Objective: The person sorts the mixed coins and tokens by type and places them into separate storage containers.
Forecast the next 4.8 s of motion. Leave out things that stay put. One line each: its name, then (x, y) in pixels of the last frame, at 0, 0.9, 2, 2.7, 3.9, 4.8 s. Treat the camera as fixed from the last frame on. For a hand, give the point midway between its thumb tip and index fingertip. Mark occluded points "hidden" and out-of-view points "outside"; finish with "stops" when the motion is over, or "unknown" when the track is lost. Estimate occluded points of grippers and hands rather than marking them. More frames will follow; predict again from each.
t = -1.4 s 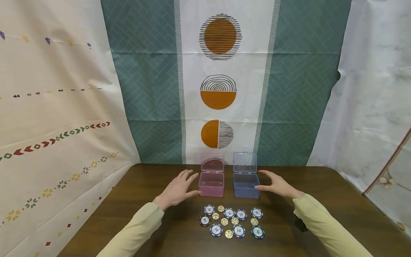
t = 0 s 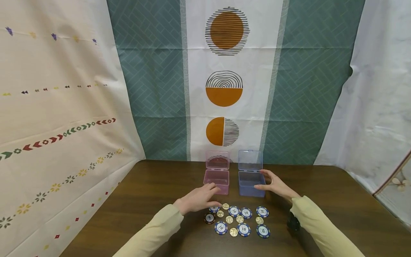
gold coin: (225, 206) (225, 206) (226, 206) (226, 207) (226, 206) (231, 192)
left hand: (219, 201) (224, 205) (225, 207) (225, 208) (224, 205) (227, 192)

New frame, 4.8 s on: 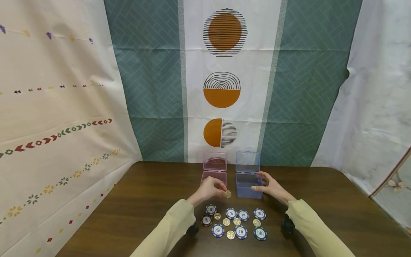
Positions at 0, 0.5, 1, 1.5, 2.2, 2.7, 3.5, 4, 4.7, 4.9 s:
gold coin: (228, 193) (228, 183) (232, 177) (238, 176) (241, 176) (247, 191) stops
left hand: (225, 194) (225, 183) (228, 176) (233, 175) (238, 176) (240, 175) (237, 180) (228, 186) (217, 201) (215, 206)

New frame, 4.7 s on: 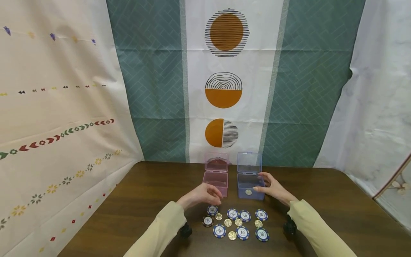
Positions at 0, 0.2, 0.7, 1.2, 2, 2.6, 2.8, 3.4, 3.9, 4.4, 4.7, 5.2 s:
gold coin: (219, 216) (219, 216) (219, 216) (219, 215) (220, 214) (221, 211) (223, 208) (227, 197) (229, 189) (230, 183) (231, 181) (236, 175)
left hand: (219, 201) (216, 207) (216, 213) (219, 216) (219, 215) (220, 209) (222, 205) (225, 196) (226, 188) (226, 183) (227, 181) (232, 174)

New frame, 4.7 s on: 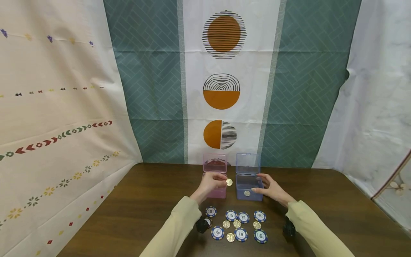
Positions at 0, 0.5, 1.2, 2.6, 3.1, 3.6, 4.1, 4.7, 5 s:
gold coin: (229, 182) (234, 176) (238, 175) (250, 191) stops
left hand: (226, 182) (230, 176) (234, 175) (234, 177) (237, 187) (233, 196) (227, 203) (225, 214) (224, 220)

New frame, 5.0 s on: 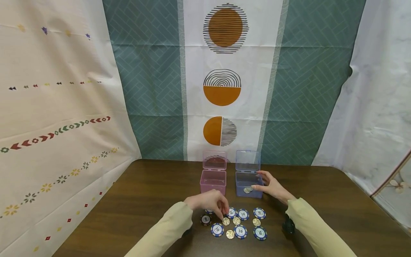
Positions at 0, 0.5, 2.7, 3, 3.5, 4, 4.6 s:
gold coin: (225, 221) (226, 221) (231, 212) (232, 204) (231, 191) (232, 184) (239, 179)
left hand: (224, 217) (225, 220) (228, 210) (229, 202) (228, 190) (229, 184) (236, 178)

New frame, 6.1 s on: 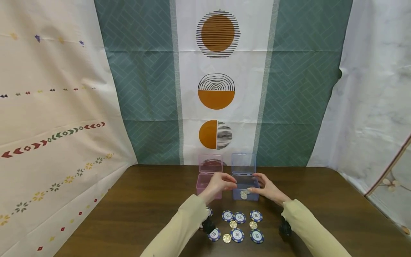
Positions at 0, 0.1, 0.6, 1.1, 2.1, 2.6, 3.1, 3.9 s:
gold coin: (233, 224) (233, 224) (233, 224) (233, 224) (233, 224) (232, 224) (231, 223) (233, 209)
left hand: (235, 184) (234, 186) (229, 198) (230, 212) (233, 225) (233, 225) (230, 222) (230, 209)

